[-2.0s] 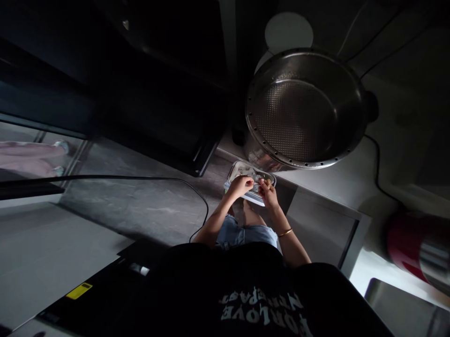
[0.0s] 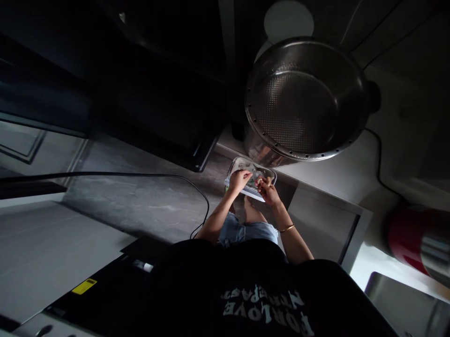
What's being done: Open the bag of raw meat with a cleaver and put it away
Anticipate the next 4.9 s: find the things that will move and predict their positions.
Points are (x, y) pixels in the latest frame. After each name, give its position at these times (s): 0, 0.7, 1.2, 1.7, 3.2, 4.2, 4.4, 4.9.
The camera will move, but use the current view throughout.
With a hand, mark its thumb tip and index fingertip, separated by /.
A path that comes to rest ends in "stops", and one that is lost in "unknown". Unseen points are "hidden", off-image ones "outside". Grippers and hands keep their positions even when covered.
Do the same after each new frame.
left hand: (252, 175)/(253, 175) (254, 178)/(255, 180) (253, 172)/(251, 174) (258, 181)/(260, 175) stops

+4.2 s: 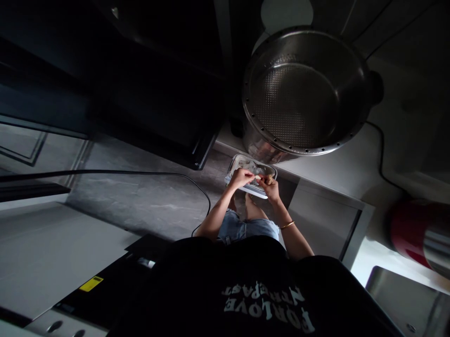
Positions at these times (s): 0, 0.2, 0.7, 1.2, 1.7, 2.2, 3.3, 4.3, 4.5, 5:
garlic clove: (257, 178) (258, 177) (258, 176) (260, 175) (263, 175) (263, 176) (258, 182) (270, 177) (270, 178) (265, 179)
small piece of ginger: (269, 177) (270, 177) (269, 176) (271, 176) (271, 178) (271, 178) (266, 181) (278, 178) (279, 178) (272, 176)
left hand: (256, 177)/(254, 177) (255, 176)/(255, 177) (257, 176)/(256, 176) (257, 173)/(258, 172) (262, 175)/(264, 170) (253, 171)/(254, 166) (256, 177)/(259, 187) (266, 174)/(268, 175) (268, 177)/(268, 179) (254, 170)/(254, 173)
right hand: (258, 180)/(259, 177) (258, 180)/(259, 177) (258, 179)/(260, 176) (259, 179)/(260, 175) (265, 176)/(260, 178) (267, 175)/(261, 179) (259, 179)/(265, 188) (275, 178)/(271, 181) (273, 177)/(269, 181) (270, 175)/(265, 176)

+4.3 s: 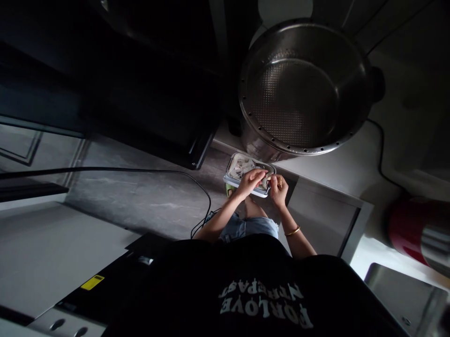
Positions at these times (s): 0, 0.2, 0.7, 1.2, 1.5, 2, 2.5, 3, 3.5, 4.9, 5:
garlic clove: (269, 177) (269, 178) (263, 178) (264, 176) (259, 177) (259, 179) (257, 179) (256, 179) (259, 181) (256, 177) (256, 176)
small piece of ginger: (276, 178) (278, 178) (271, 175) (270, 175) (271, 175) (268, 177) stops
left hand: (265, 174)/(267, 175) (267, 177)/(266, 178) (253, 169)/(252, 172) (258, 179)/(259, 176) (256, 177)/(256, 174) (257, 180)/(261, 178) (256, 181)/(256, 184) (254, 179)/(254, 182) (256, 175)/(258, 172) (255, 176)/(254, 180) (255, 176)/(255, 178)
right hand: (274, 178)/(269, 180) (271, 177)/(267, 181) (268, 174)/(263, 175) (269, 172)/(264, 175) (263, 177)/(262, 176) (262, 175)/(258, 180) (258, 176)/(258, 183) stops

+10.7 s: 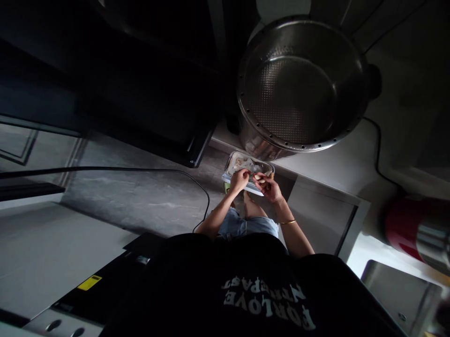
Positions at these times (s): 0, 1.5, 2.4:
garlic clove: (257, 177) (320, 265) outside
small piece of ginger: (271, 176) (327, 274) outside
right hand: (265, 179)/(260, 174) (320, 263)/(308, 261) outside

